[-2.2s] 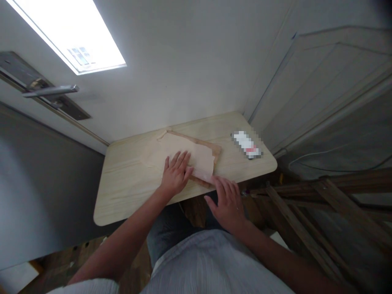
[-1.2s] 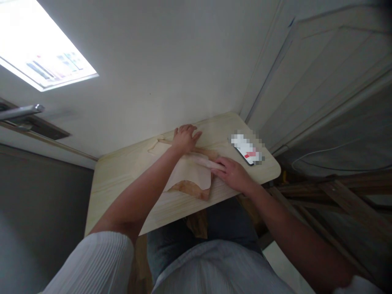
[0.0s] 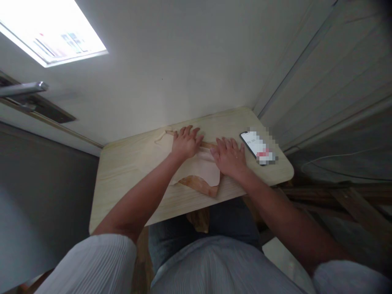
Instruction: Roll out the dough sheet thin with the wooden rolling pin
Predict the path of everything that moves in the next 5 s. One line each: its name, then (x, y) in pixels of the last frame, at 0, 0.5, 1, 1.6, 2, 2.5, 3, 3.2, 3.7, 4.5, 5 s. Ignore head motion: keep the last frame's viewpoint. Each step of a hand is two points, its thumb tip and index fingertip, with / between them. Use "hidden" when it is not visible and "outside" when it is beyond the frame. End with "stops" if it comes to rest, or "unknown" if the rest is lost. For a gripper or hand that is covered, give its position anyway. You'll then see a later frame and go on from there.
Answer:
wooden rolling pin: (207, 146) (206, 152) (201, 167) (198, 174) (196, 178) (194, 151) (193, 143) (194, 144) (194, 145) (196, 162) (178, 143)
left hand: (202, 137)/(199, 129) (199, 144)/(198, 135) (193, 155)/(193, 142) (188, 168)/(187, 152) (186, 180)/(182, 163) (181, 137)/(177, 129) (185, 131)/(182, 126) (186, 131)/(184, 126) (186, 138)/(186, 131) (186, 166)/(183, 151) (168, 131)/(167, 126)
right hand: (213, 150)/(217, 139) (211, 159)/(216, 146) (206, 174)/(214, 157) (202, 191)/(210, 169) (202, 202)/(207, 182) (206, 157)/(203, 151) (197, 134)/(201, 131) (199, 135)/(201, 129) (200, 143)/(204, 135) (205, 166)/(205, 159) (186, 142)/(184, 138)

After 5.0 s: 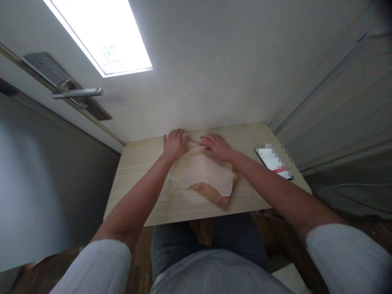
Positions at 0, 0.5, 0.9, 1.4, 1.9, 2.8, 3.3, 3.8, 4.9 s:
wooden rolling pin: (194, 149) (193, 146) (196, 149) (203, 167) (203, 167) (221, 162) (218, 179) (216, 190) (215, 196)
left hand: (187, 136)/(186, 132) (189, 140)/(186, 133) (192, 147)/(189, 139) (200, 176)/(198, 162) (199, 165)/(197, 154) (217, 151)/(216, 143) (214, 166)/(214, 154) (211, 176)/(211, 161) (208, 182)/(210, 167)
right hand: (202, 149)/(200, 145) (197, 137)/(199, 133) (201, 143)/(203, 137) (211, 173)/(215, 157) (210, 168)/(209, 162) (230, 166)/(232, 155) (225, 187)/(234, 170) (222, 201)/(231, 182) (218, 211)/(228, 191)

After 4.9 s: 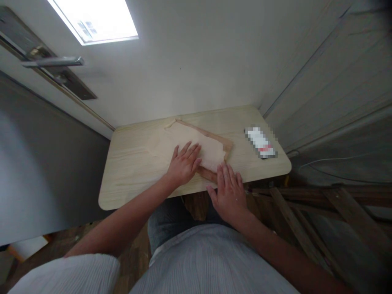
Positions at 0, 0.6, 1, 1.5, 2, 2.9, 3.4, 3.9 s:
wooden rolling pin: (206, 172) (215, 144) (209, 165) (211, 154) (211, 162) (215, 140) (208, 172) (213, 160)
left hand: (200, 160)/(202, 147) (212, 136)/(212, 126) (205, 155)/(205, 143) (208, 143)/(207, 132) (207, 150)/(207, 139) (216, 131)/(212, 123) (204, 162)/(205, 151) (211, 149)/(210, 142)
right hand: (209, 185)/(219, 167) (220, 149)/(225, 139) (213, 173)/(221, 157) (216, 155)/(222, 142) (213, 164)/(222, 149) (217, 140)/(223, 131) (208, 183)/(215, 163) (218, 160)/(223, 156)

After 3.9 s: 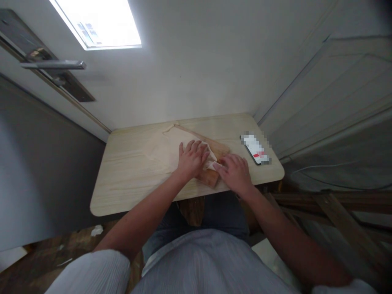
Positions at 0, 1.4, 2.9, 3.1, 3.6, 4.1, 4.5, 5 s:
wooden rolling pin: (210, 165) (218, 167) (216, 175) (216, 175) (217, 175) (206, 169) (202, 159) (212, 157)
left hand: (208, 154)/(207, 147) (214, 170)/(214, 164) (204, 178)/(208, 171) (204, 178)/(208, 171) (204, 177)/(208, 170) (189, 172)/(193, 166) (185, 166)/(187, 160) (204, 159)/(205, 153)
right hand: (215, 164)/(220, 161) (224, 153)/(220, 153) (208, 148)/(212, 151) (210, 147)/(210, 146) (214, 149)/(212, 143) (220, 151)/(220, 151) (222, 157)/(220, 156) (224, 154)/(223, 149)

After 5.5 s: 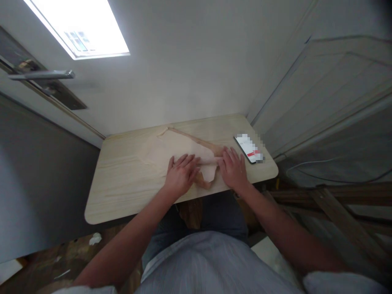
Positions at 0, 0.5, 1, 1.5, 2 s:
wooden rolling pin: (208, 161) (204, 151) (205, 166) (208, 136) (204, 134)
left hand: (198, 168)/(200, 159) (200, 153)/(196, 142) (199, 182)/(196, 165) (149, 146)/(143, 141) (146, 146)/(143, 147)
right hand: (219, 159)/(220, 150) (213, 142)/(214, 137) (214, 172)/(214, 162) (216, 143)/(218, 141) (215, 141)/(217, 139)

